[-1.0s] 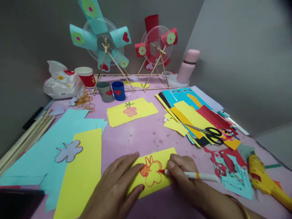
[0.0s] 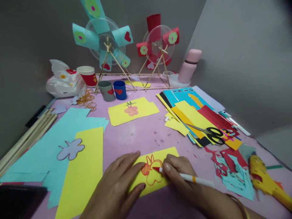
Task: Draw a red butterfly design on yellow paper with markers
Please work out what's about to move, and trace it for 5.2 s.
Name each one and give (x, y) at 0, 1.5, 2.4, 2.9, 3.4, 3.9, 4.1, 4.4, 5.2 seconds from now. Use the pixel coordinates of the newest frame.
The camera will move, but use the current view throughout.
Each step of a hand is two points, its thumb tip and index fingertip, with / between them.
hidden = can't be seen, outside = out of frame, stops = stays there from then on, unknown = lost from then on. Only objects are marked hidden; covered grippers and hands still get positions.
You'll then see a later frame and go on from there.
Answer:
white marker with red tip: (184, 177) (182, 177) (181, 177) (179, 178) (178, 178) (177, 178) (183, 173) (182, 176) (178, 177)
right hand: (163, 166)/(170, 179) (163, 166)/(168, 180) (161, 165)/(167, 178) (158, 166)/(167, 179) (157, 166)/(166, 178) (157, 167)/(167, 180) (163, 162)/(168, 175) (162, 164)/(169, 178) (158, 166)/(168, 177)

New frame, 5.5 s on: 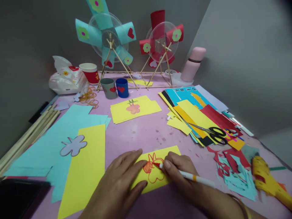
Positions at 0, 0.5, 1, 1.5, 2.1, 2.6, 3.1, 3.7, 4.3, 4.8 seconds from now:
white marker with red tip: (183, 174) (180, 175) (181, 175) (183, 175) (184, 174) (185, 174) (186, 174) (189, 172) (193, 172) (193, 173)
right hand: (164, 163)/(170, 177) (160, 164)/(170, 177) (162, 164)/(169, 178) (163, 162)/(170, 176) (165, 161)/(172, 176) (165, 162)/(172, 176) (166, 159)/(173, 174) (169, 157)/(176, 171) (172, 157)/(180, 172) (172, 160)/(182, 174)

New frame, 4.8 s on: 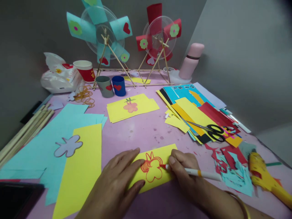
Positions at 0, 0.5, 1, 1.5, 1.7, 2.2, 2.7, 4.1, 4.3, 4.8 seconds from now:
white marker with red tip: (190, 172) (189, 173) (190, 166) (184, 177) (183, 178) (183, 178) (185, 177) (191, 177) (192, 178) (192, 180)
right hand: (170, 159)/(180, 173) (168, 160)/(178, 175) (164, 156)/(168, 158) (163, 170)/(163, 175) (162, 169)/(162, 174) (162, 167)/(163, 174) (164, 167)/(165, 172) (169, 169)/(172, 175) (170, 169)/(172, 175) (168, 171)/(172, 178)

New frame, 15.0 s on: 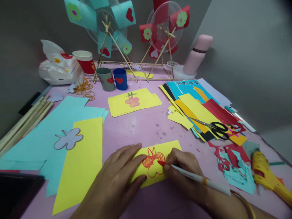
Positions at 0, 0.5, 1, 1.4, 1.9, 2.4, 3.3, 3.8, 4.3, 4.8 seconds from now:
white marker with red tip: (193, 176) (189, 179) (191, 177) (192, 176) (193, 178) (191, 180) (192, 179) (194, 180) (189, 183) (187, 186)
right hand: (168, 167)/(171, 174) (165, 167)/(166, 175) (167, 166)/(168, 172) (169, 166)/(171, 173) (170, 168)/(174, 176) (166, 171)/(169, 178) (168, 168)/(171, 175) (169, 170)/(172, 178) (165, 171)/(166, 180) (163, 172)/(164, 182)

